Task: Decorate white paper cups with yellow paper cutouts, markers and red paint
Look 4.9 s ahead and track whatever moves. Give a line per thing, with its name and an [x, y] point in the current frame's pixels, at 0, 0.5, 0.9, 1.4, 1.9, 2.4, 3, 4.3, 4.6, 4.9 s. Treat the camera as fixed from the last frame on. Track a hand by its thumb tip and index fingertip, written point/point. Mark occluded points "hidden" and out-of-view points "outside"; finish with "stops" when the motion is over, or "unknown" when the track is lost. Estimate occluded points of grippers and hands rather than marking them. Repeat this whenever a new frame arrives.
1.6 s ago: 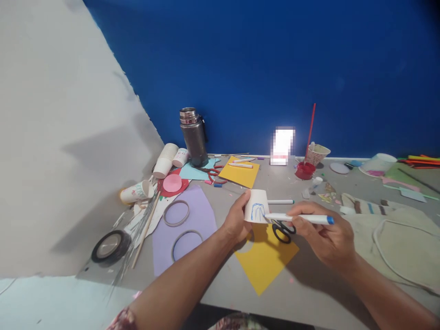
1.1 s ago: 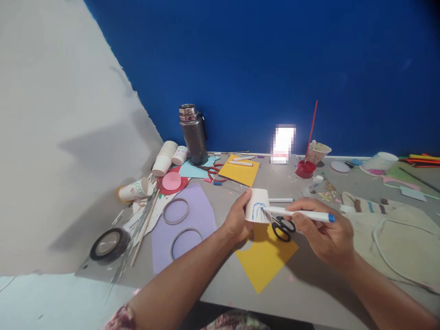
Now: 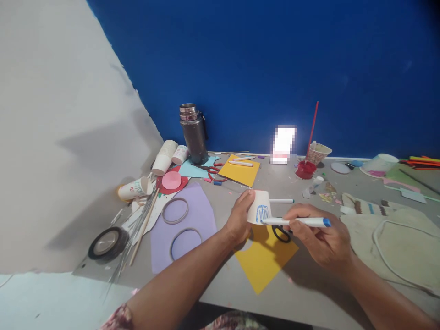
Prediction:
white marker with blue end: [296, 222] [295, 223] [301, 219] [302, 214] [308, 216] [302, 221] [300, 222] [294, 209] [294, 220] [292, 221]
left hand: [256, 188]/[261, 195] [256, 189]/[260, 195] [255, 188]/[261, 194] [257, 190]/[263, 196] [256, 189]/[262, 196] [256, 188]/[260, 196] [255, 190]/[260, 195] [253, 186]/[254, 189] [250, 186]/[256, 191] [251, 186]/[256, 192]
right hand: [290, 215]/[285, 220] [289, 220]/[284, 224] [295, 215]/[290, 220] [297, 214]/[291, 218] [300, 214]/[294, 219] [296, 218]/[291, 226] [294, 220]/[288, 224] [288, 211]/[281, 205] [286, 218]/[281, 215] [285, 220]/[280, 217]

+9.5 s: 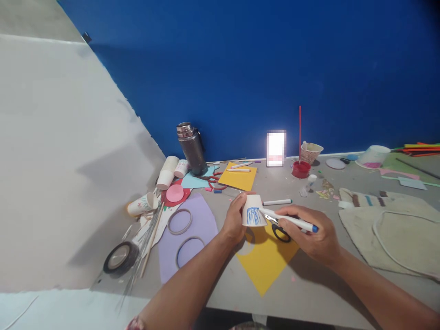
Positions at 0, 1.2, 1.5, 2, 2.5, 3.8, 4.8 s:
white marker with blue end: [289, 219] [290, 222] [291, 219] [293, 223] [292, 218] [284, 201] [282, 200]
left hand: [248, 193]/[255, 195] [247, 192]/[255, 194] [248, 192]/[257, 195] [248, 192]/[256, 195] [247, 192]/[257, 195] [242, 189]/[246, 192] [261, 209]/[254, 191]
right hand: [284, 218]/[277, 218] [287, 219]/[281, 221] [286, 218]/[280, 219] [287, 220]/[282, 221] [287, 215]/[282, 216] [281, 203]/[274, 198] [279, 207]/[274, 198]

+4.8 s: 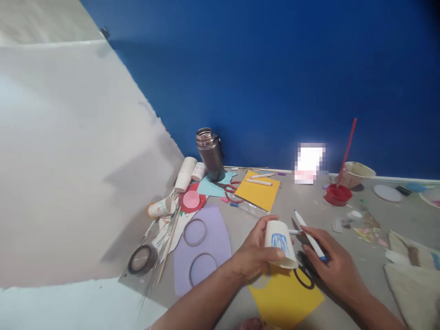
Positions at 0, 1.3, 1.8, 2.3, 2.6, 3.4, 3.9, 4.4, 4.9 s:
white paper cup with blue drawing: [280, 244] [258, 251] [280, 228] [291, 249] [274, 255] [269, 260] stops
white marker with blue end: [310, 236] [357, 255] [382, 244] [333, 245] [320, 245] [334, 259] [333, 254] [332, 255] [338, 270]
white marker with pink end: [263, 175] [263, 175] [263, 175] [263, 175] [263, 175] [263, 175] [263, 175] [263, 171] [296, 251]
left hand: [289, 262]/[278, 220] [257, 282]/[249, 238] [272, 260]/[266, 212] [276, 270]/[281, 230] [262, 272]/[278, 259] [228, 259]/[225, 235] [248, 198]/[250, 194] [273, 171]/[268, 171] [314, 260]/[306, 255]
right hand: [306, 243]/[301, 229] [338, 248]/[336, 243] [370, 236]/[351, 233] unknown

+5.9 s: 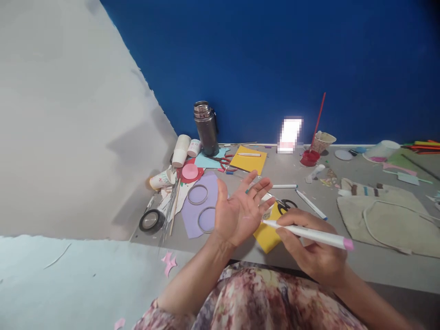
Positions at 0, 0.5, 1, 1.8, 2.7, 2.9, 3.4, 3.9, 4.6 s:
white marker with pink end: [309, 234] [314, 240] [334, 219] [319, 195] [298, 196] [299, 195] [298, 195] [299, 195] [298, 200]
left hand: [219, 174]/[258, 173] [221, 175]/[260, 174] [264, 218]/[249, 191] [258, 187]/[272, 188] [256, 190]/[271, 190] stops
right hand: [280, 226]/[277, 230] [287, 231]/[282, 234] [312, 212]/[308, 212] [309, 190]/[303, 194] [286, 189]/[283, 193] [285, 189]/[283, 193] [286, 189]/[283, 193] [285, 188]/[282, 193] [286, 193]/[283, 198]

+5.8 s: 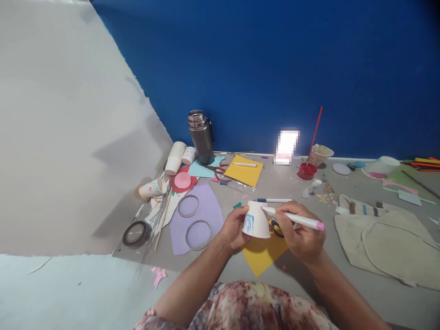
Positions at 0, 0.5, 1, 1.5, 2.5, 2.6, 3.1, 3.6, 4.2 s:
white marker with pink end: [294, 217] [296, 218] [296, 218] [297, 219] [296, 225] [297, 225] [291, 227] [293, 228] [298, 226]
right hand: [279, 210]/[275, 216] [281, 212]/[279, 217] [280, 212]/[277, 217] [281, 212]/[279, 217] [282, 218]/[278, 226] [282, 218]/[278, 226] [276, 219]/[272, 227] [277, 220]/[274, 226] [282, 219]/[280, 226]

